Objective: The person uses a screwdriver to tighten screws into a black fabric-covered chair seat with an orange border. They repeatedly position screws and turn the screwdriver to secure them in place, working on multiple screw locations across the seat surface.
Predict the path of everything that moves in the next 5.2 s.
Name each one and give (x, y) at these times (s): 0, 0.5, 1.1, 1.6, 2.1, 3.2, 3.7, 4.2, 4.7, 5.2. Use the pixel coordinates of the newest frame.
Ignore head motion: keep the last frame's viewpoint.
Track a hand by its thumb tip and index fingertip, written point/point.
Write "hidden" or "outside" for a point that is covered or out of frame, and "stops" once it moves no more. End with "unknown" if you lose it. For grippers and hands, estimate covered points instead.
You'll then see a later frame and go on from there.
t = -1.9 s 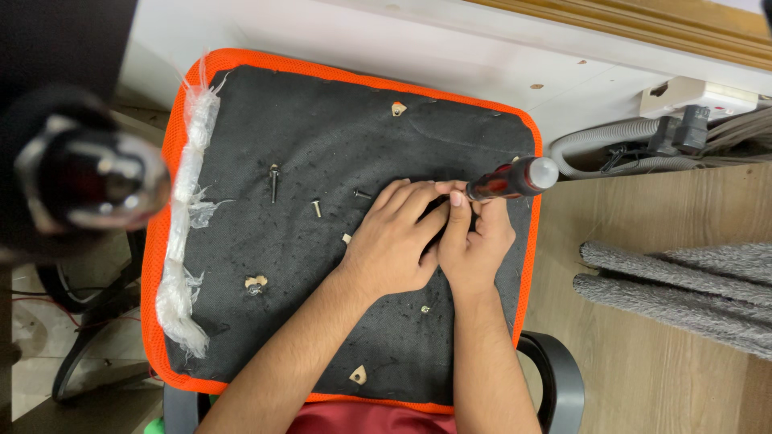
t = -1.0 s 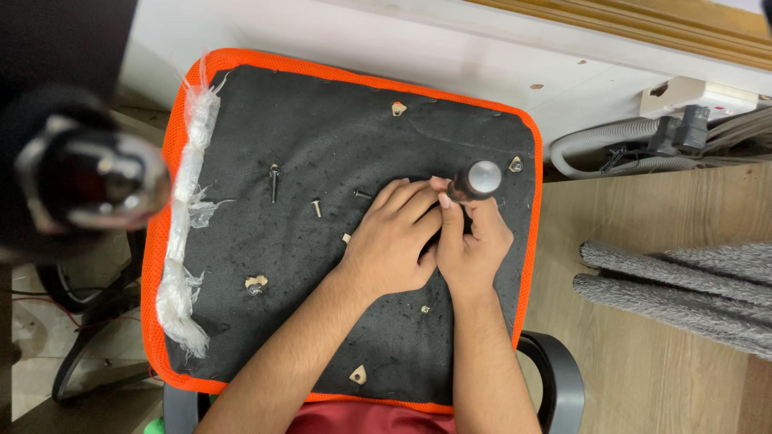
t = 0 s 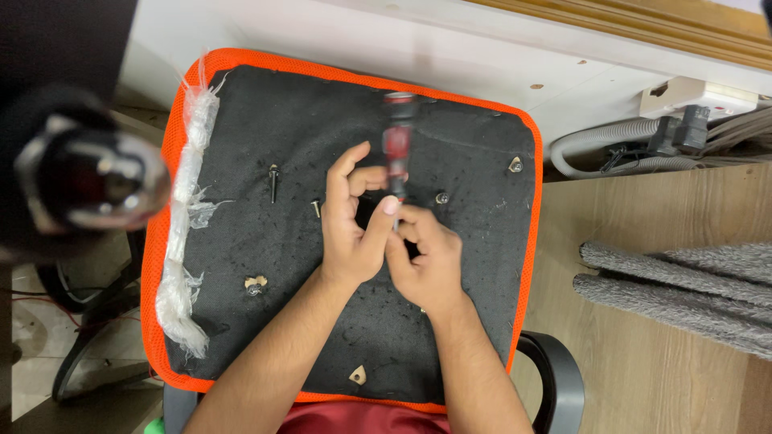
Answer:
red and black screwdriver: (397, 151) (395, 166) (409, 176) stops
left hand: (391, 200)/(365, 152) (406, 194)/(384, 149) (414, 206)/(398, 158) stops
right hand: (388, 229)/(393, 208) (430, 196)/(440, 196) (437, 196)/(440, 183) (436, 207)/(440, 180) (436, 198)/(431, 182) (438, 201)/(438, 176) (436, 197)/(440, 169) (437, 203)/(446, 168) (431, 206)/(442, 174) (438, 200)/(444, 169)

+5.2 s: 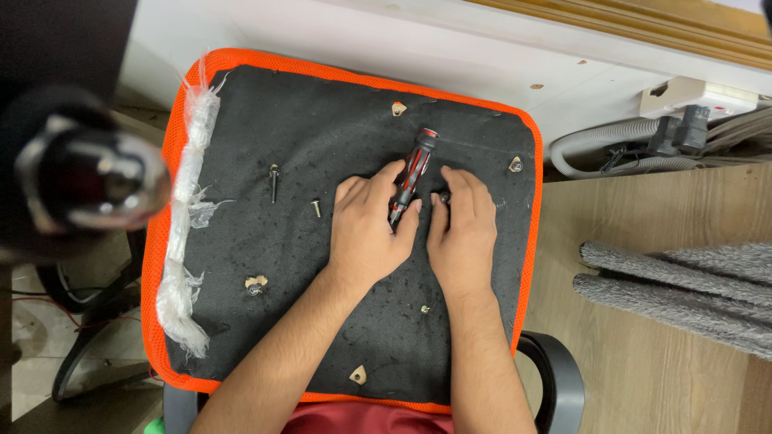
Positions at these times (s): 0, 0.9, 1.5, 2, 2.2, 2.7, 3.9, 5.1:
right hand: (439, 200)/(445, 169) (430, 207)/(437, 175) (436, 208)/(434, 174) (438, 198)/(443, 170) (442, 207)/(438, 175) (439, 200)/(447, 174) (445, 206)/(459, 155) (434, 207)/(450, 169)

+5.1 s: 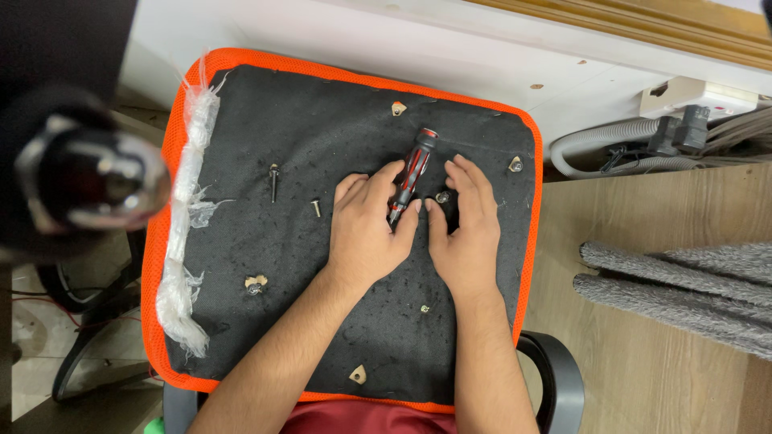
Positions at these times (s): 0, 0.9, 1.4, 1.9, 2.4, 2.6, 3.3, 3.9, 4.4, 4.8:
red and black screwdriver: (413, 172) (413, 172) (413, 172) (412, 173) (416, 177) (420, 182) (481, 175) (534, 218) (509, 215) (507, 187)
small metal screw: (442, 197) (444, 199) (440, 199) (434, 204) (427, 208) (423, 205) hidden hidden hidden hidden
left hand: (414, 204)/(401, 163) (415, 204)/(402, 162) (414, 205)/(401, 164) (413, 205)/(400, 164) (419, 206)/(406, 168) (422, 212)/(410, 173) (429, 243)/(449, 204) (408, 204)/(409, 188) (421, 203)/(415, 185) (408, 214)/(409, 204)
right hand: (434, 206)/(450, 168) (442, 205)/(442, 167) (435, 206)/(449, 170) (433, 206)/(423, 184) (423, 208)/(425, 205) (423, 208)/(426, 210) (464, 190)/(463, 186) (499, 206)/(525, 197) (467, 202)/(476, 185) (463, 185)/(469, 174)

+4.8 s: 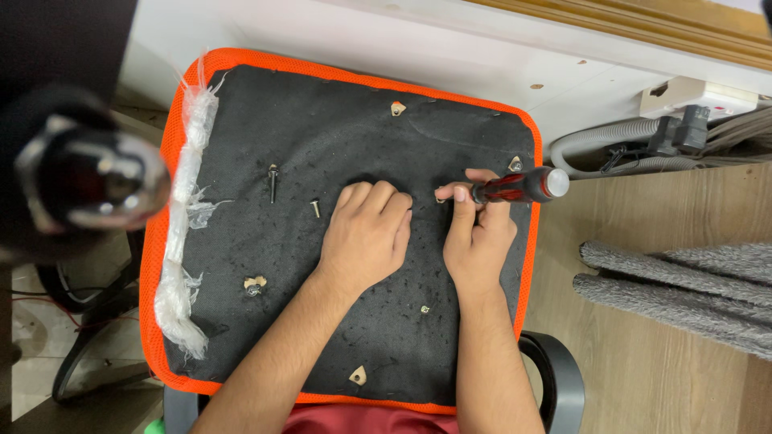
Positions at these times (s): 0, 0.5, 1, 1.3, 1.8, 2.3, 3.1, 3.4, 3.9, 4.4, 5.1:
red and black screwdriver: (507, 188) (477, 141) (565, 197) (560, 209) (566, 217) (507, 204) (581, 244) (532, 234) (495, 227) (495, 200) (493, 170)
small metal screw: hidden (396, 203) (419, 202) (434, 201) (459, 199) (451, 197) (439, 195) (441, 195) hidden hidden hidden
black chair seat with orange border: (343, 229) (343, 232) (335, 232) (336, 232) (333, 232) (327, 229) (334, 228) stops
left hand: (408, 215)/(409, 204) (413, 203)/(407, 187) (446, 201)/(454, 182) (446, 196)/(448, 173) (448, 199)/(461, 179) (422, 196)/(428, 173) (437, 200)/(442, 153) (437, 199)/(443, 165) (440, 201)/(443, 166) (441, 200)/(445, 159) (439, 200)/(440, 159)
right hand: (463, 186)/(469, 175) (446, 164)/(456, 164) (502, 187)/(508, 179) (495, 192)/(503, 179) (501, 199)/(511, 186) (452, 200)/(463, 189) (510, 215)/(533, 191) (471, 203)/(489, 185) (445, 201)/(468, 182) (446, 189)/(455, 188) (443, 187)/(451, 187)

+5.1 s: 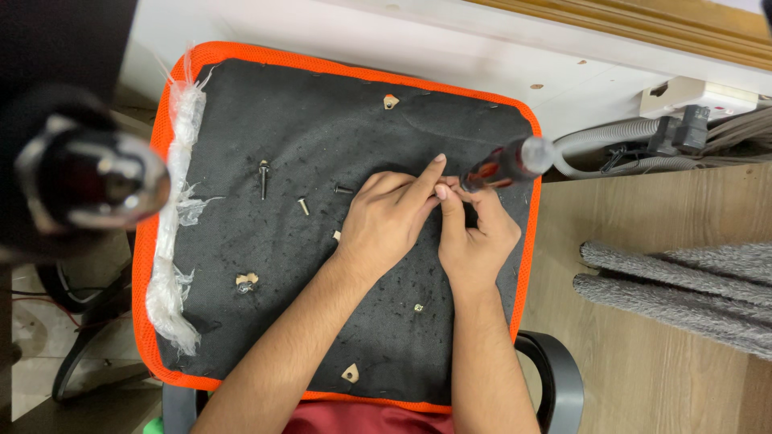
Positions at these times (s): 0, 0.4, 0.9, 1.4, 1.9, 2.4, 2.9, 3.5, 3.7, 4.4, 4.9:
red and black screwdriver: (493, 170) (513, 193) (497, 173) (487, 162) (513, 183) (504, 203) (480, 209) (472, 188) (488, 173) (508, 176) (505, 180)
left hand: (439, 200)/(440, 159) (441, 200)/(441, 158) (438, 198)/(435, 183) (432, 194)/(432, 187) (434, 201)/(435, 188) (436, 199)/(433, 190) stops
right hand: (442, 186)/(451, 187) (444, 185)/(455, 184) (447, 180)/(458, 192) (435, 179)/(436, 174) (453, 201)/(459, 180) (451, 185)/(449, 179) (439, 188)/(450, 182) (437, 188)/(446, 184) (445, 184)/(446, 174) (453, 188)/(453, 177) (449, 181)/(460, 182)

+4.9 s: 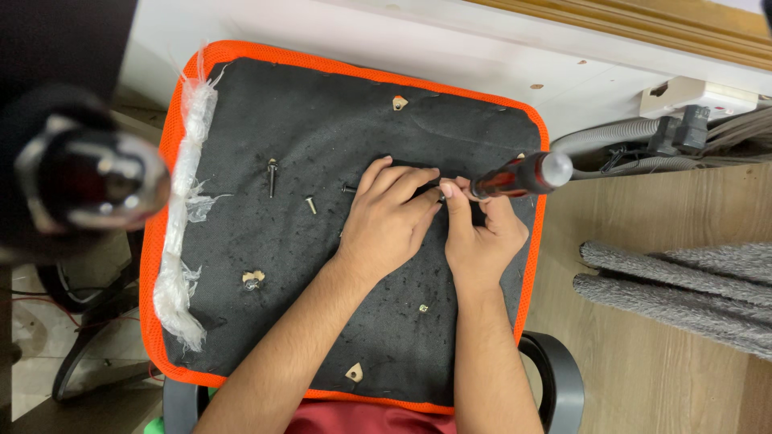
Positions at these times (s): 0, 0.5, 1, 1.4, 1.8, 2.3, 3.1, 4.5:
red and black screwdriver: (507, 180) (513, 174) (515, 168) (503, 189) (506, 173) (458, 152) (499, 183) (537, 172)
left hand: (436, 205)/(437, 194) (435, 206)/(436, 197) (440, 224)/(439, 187) (444, 243)/(439, 180) (445, 249)/(440, 179) stops

